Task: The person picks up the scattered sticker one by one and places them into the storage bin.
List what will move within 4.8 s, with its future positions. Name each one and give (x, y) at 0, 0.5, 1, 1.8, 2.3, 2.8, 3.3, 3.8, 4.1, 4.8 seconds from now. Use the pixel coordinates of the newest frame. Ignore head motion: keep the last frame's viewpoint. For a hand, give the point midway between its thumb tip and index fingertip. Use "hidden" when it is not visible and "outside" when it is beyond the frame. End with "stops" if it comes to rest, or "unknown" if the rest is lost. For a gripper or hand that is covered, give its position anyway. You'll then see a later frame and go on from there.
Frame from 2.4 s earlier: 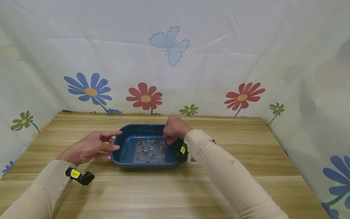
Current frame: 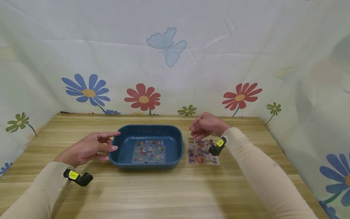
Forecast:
right hand: (187, 129) (196, 130) (201, 130) (204, 131) (207, 133) (207, 135) (208, 135) (210, 136) (210, 136) (206, 136)

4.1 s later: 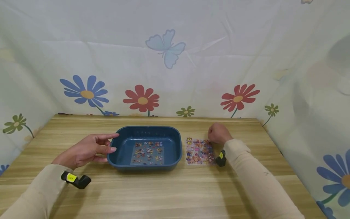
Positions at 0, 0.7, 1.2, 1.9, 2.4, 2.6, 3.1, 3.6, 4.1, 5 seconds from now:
clear cartoon sticker sheet: (200, 151) (200, 151) (200, 150) (201, 150) (201, 148) (201, 148) (201, 146) (201, 144) (200, 142) (196, 141)
right hand: (208, 137) (205, 137) (204, 134) (205, 134) (206, 132) (206, 132) (206, 130) (206, 129) (204, 127) (200, 127)

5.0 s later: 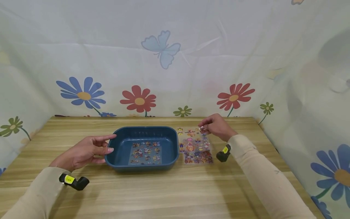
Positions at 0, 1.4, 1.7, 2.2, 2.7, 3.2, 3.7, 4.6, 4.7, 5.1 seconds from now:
clear cartoon sticker sheet: (193, 140) (186, 140) (184, 140) (181, 141) (178, 141) (174, 141) (168, 142) (160, 143) (159, 143) (156, 143)
right hand: (197, 126) (191, 126) (189, 125) (187, 126) (184, 126) (180, 126) (175, 127) (167, 129) (166, 128) (163, 129)

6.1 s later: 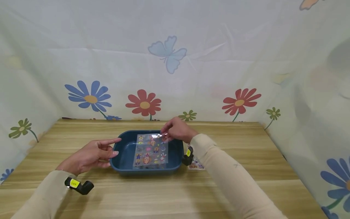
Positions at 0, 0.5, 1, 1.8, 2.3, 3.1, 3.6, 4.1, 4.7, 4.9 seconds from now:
right hand: (160, 133) (159, 134) (159, 136) (158, 139) stops

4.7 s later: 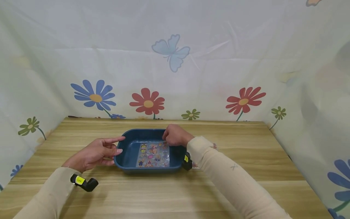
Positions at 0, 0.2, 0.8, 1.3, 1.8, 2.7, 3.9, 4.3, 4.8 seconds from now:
right hand: (162, 139) (161, 138) (161, 138) (162, 138) (162, 137) (165, 138) (177, 135) (182, 134) (189, 135)

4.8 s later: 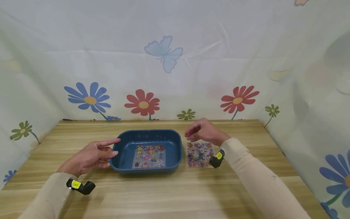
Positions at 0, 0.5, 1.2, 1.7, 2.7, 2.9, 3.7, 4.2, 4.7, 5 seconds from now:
right hand: (184, 135) (192, 138) (199, 140) (201, 142) (200, 143) (200, 143) (199, 143) (200, 140) (202, 139) (203, 139)

